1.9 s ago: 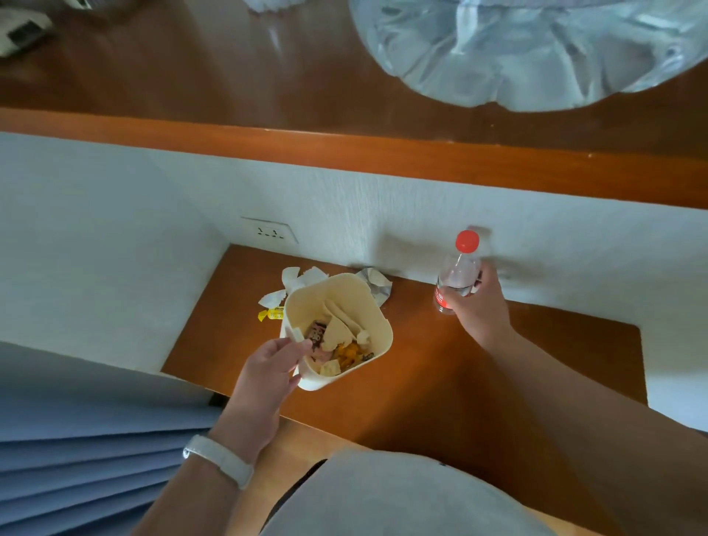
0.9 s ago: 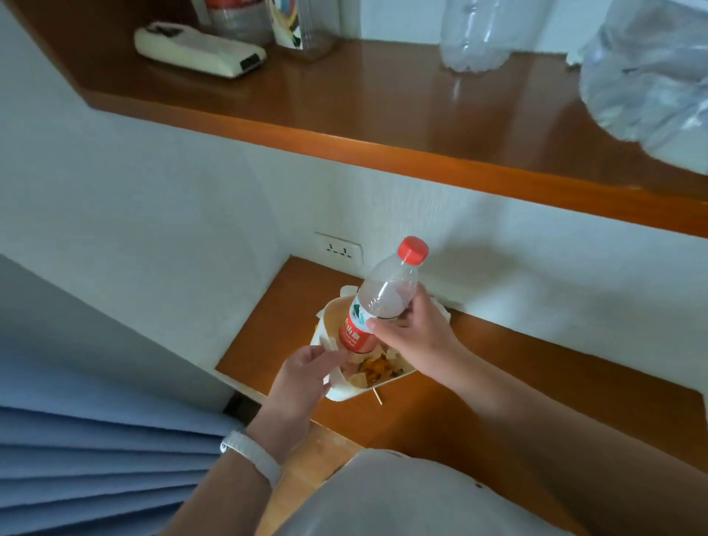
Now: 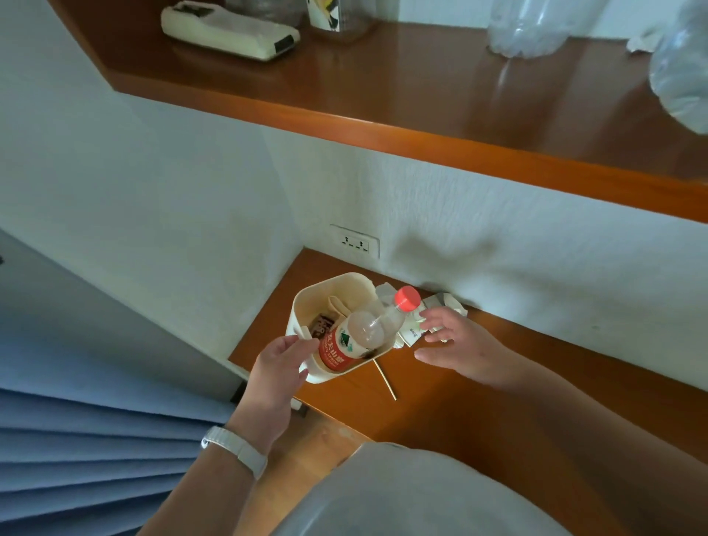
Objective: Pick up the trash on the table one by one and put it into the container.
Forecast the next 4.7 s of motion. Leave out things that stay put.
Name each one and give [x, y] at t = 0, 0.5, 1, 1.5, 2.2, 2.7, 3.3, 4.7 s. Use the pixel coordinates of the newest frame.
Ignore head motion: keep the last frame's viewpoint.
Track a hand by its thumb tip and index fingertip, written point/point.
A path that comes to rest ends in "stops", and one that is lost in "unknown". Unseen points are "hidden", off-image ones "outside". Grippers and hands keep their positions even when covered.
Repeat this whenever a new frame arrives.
cream plastic container: [337, 325] [321, 342] [295, 370] [293, 371] [313, 367] [319, 364] [320, 367] [316, 355]
red-capped plastic bottle: [363, 333] [346, 345] [321, 368] [318, 371] [333, 376] [340, 371] [341, 374] [350, 366]
thin wooden stick: [385, 379] [385, 379] [368, 373] [363, 356] [352, 315] hidden hidden hidden
crushed white and green paper cup: [414, 325] [414, 325] [414, 325] [414, 325] [414, 325] [414, 325] [408, 308] [302, 350]
left hand: [312, 339]/[309, 338] [295, 353]/[295, 357] [272, 392]/[275, 394] [266, 391]/[271, 392] [282, 379]/[285, 380] [292, 375]/[291, 374] [291, 376]/[295, 376] [301, 358]/[302, 360]
right hand: [412, 352]/[415, 314] [388, 383]/[395, 363] [380, 384]/[388, 382] [397, 326]/[396, 325] [361, 313]/[362, 314] [384, 341]/[378, 313] [410, 322]/[415, 297] [320, 336]/[319, 311]

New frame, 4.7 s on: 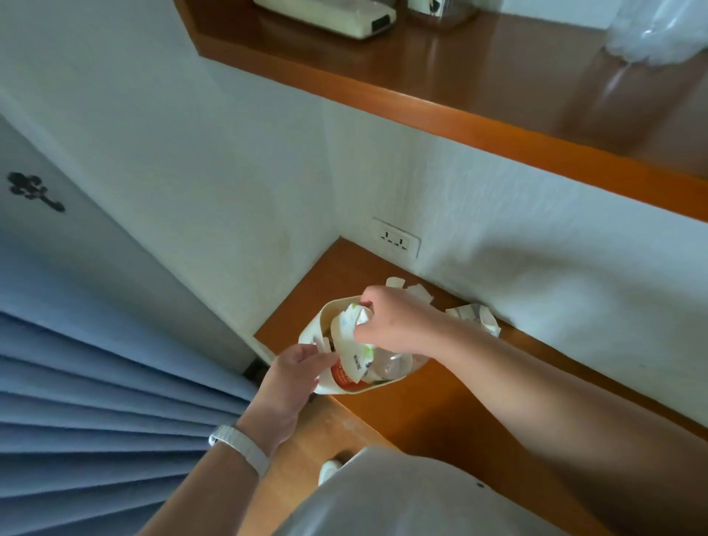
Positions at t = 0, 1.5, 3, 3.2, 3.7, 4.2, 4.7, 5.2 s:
cream plastic container: [348, 347] [377, 350] [359, 348] [362, 344] [377, 349] [377, 355] [343, 350] [327, 359]
red-capped plastic bottle: [382, 364] [399, 366] [392, 363] [395, 361] [410, 364] [411, 370] [368, 358] [354, 365]
crushed white and green paper cup: [353, 341] [376, 333] hidden hidden hidden hidden hidden hidden
crushed grey patterned paper cup: [476, 319] [468, 327] [356, 339] [357, 336] [368, 340] [367, 346] [333, 340] [318, 350]
long crumpled white tissue: [395, 283] [395, 283] [395, 283] [395, 283] [395, 283] [395, 283] [395, 283] [405, 303]
left hand: [333, 348]/[334, 350] [350, 354]/[350, 358] [333, 350]/[335, 352] [336, 347]/[337, 349] [355, 346]/[356, 353] [358, 355]/[353, 356] [315, 361]/[318, 363] [300, 377]/[306, 381]
right hand: [358, 329]/[358, 304] [464, 320]/[484, 330] [362, 306]/[375, 316] [375, 332]/[369, 313] [380, 329]/[368, 311] [371, 333]/[366, 321] [414, 305]/[411, 303] [416, 346]/[408, 332]

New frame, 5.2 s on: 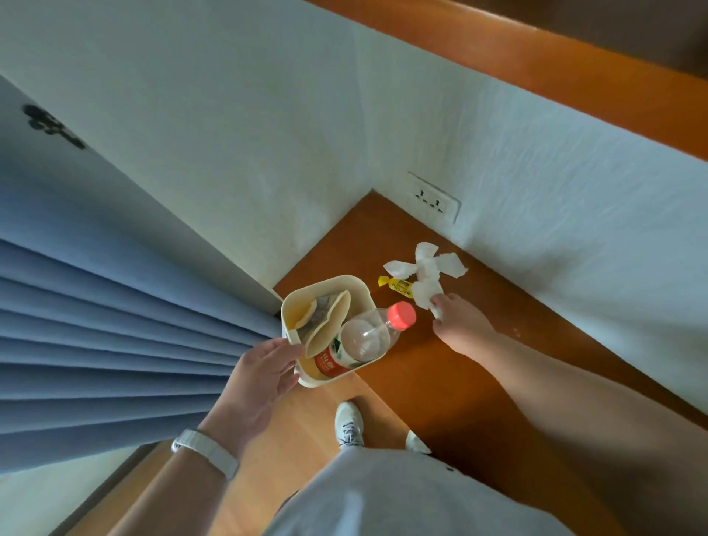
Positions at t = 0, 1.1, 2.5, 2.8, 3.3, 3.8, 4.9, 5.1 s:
cream plastic container: [332, 329] [328, 307] [316, 303] [327, 293] [334, 279] [334, 273] [307, 281] [299, 288]
red-capped plastic bottle: [360, 339] [355, 321] [338, 319] [349, 308] [363, 291] [349, 289] [335, 282] [327, 291]
crushed grey patterned paper cup: [321, 320] [320, 293] [305, 303] [314, 294] [326, 280] [330, 273] [301, 275] [292, 283]
long crumpled white tissue: [427, 279] [324, 272] [284, 279] [306, 265] [321, 250] [318, 243] [285, 246] [279, 255]
white tissue scrap: [451, 264] [451, 264] [451, 264] [454, 278] [443, 256] [336, 259] hidden hidden
left hand: [302, 344]/[308, 349] [294, 314]/[299, 310] [282, 310]/[286, 309] [291, 300]/[301, 304] [303, 291]/[312, 294] [317, 277]/[318, 278] [279, 286]/[283, 287] [268, 301]/[273, 299]
right hand: [439, 320]/[432, 304] [410, 275]/[418, 283] [456, 295]/[462, 271] [455, 291]/[467, 269] [447, 266]/[447, 270] [362, 264]/[364, 269] [421, 280]/[427, 261] [428, 281]/[442, 260]

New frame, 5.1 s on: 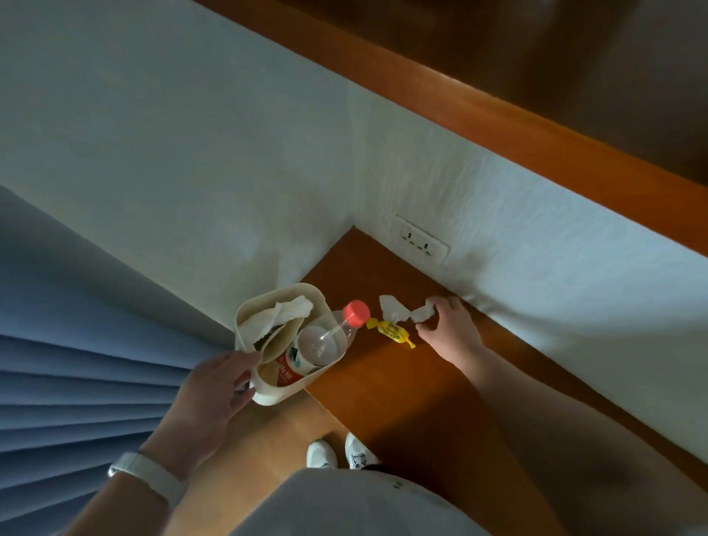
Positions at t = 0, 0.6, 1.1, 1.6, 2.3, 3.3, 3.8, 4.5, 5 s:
cream plastic container: [288, 343] [291, 339] [285, 331] [272, 332] [279, 337] [287, 341] [282, 347] [293, 338] [304, 333]
red-capped plastic bottle: [319, 345] [322, 339] [304, 346] [330, 312] [314, 338] [322, 346] [319, 354] [326, 348] [334, 343]
crushed grey patterned paper cup: [280, 338] [283, 333] [281, 324] [274, 327] [271, 336] [278, 341] [273, 349] [287, 336] [295, 333]
long crumpled white tissue: [274, 318] [279, 311] [281, 301] [270, 303] [266, 314] [273, 320] [268, 325] [283, 314] [292, 311]
small white tissue scrap: [421, 313] [427, 299] [294, 327] [286, 347] hidden hidden hidden hidden hidden
white tissue scrap: [393, 308] [393, 308] [393, 308] [393, 308] [393, 308] [329, 288] [314, 318] hidden hidden
left hand: [252, 361]/[258, 358] [258, 351]/[259, 347] [266, 335]/[264, 332] [256, 341]/[255, 338] [248, 353]/[252, 354] [252, 362]/[257, 360] [247, 367]/[255, 362] [260, 357]/[270, 360] [267, 353]/[277, 353]
right hand: [418, 324]/[429, 301] [429, 307]/[427, 303] [306, 325]/[308, 326] [278, 354]/[281, 350] [388, 312]/[402, 297] [340, 292]/[343, 290] [320, 315]/[316, 311] [390, 326]/[395, 327] [398, 341]/[400, 337]

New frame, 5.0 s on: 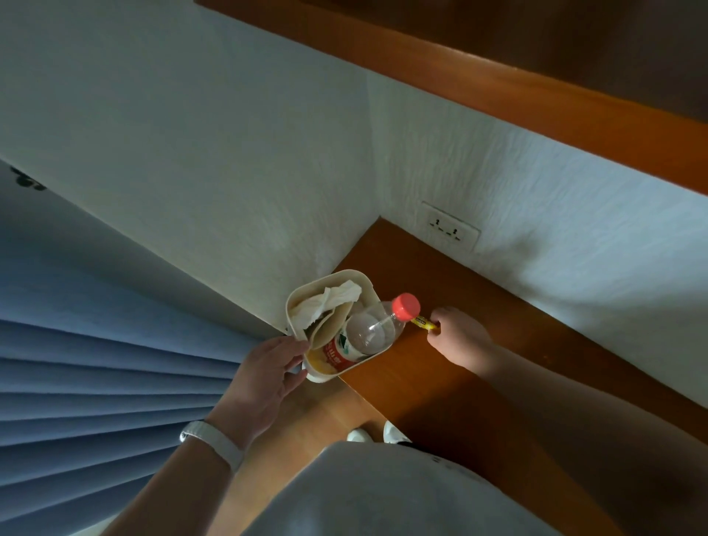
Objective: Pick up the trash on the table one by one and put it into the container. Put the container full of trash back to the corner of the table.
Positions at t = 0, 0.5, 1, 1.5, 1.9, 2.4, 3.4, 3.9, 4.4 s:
cream plastic container: [336, 324] [330, 321] [325, 322] [312, 327] [325, 302] [355, 258] [378, 224] [379, 225] [379, 231]
red-capped plastic bottle: [366, 333] [357, 324] [368, 307] [341, 316] [350, 289] [381, 250] [404, 213] [403, 212] [408, 208]
crushed grey patterned paper cup: [329, 324] [322, 316] [327, 312] [308, 318] [316, 295] [347, 256] [375, 219] stops
long crumpled white tissue: [324, 303] [315, 296] [317, 294] [299, 299] [304, 278] [335, 239] [366, 203] stops
yellow candy wrapper: [424, 323] [425, 261] [335, 350] hidden hidden hidden hidden hidden hidden
left hand: [303, 344]/[312, 344] [299, 336]/[302, 333] [304, 336]/[308, 329] [292, 344]/[294, 338] [303, 321]/[307, 316] [336, 281]/[337, 273] [366, 241]/[370, 238] [365, 239]/[364, 240] [351, 268]/[342, 237]
right hand: [431, 330]/[433, 326] [439, 267]/[442, 264] [342, 351]/[347, 347] [344, 347]/[346, 346] [372, 326]/[386, 297] [369, 295]/[398, 259] [388, 253]/[414, 227] [397, 252]/[412, 232] [402, 263]/[405, 233]

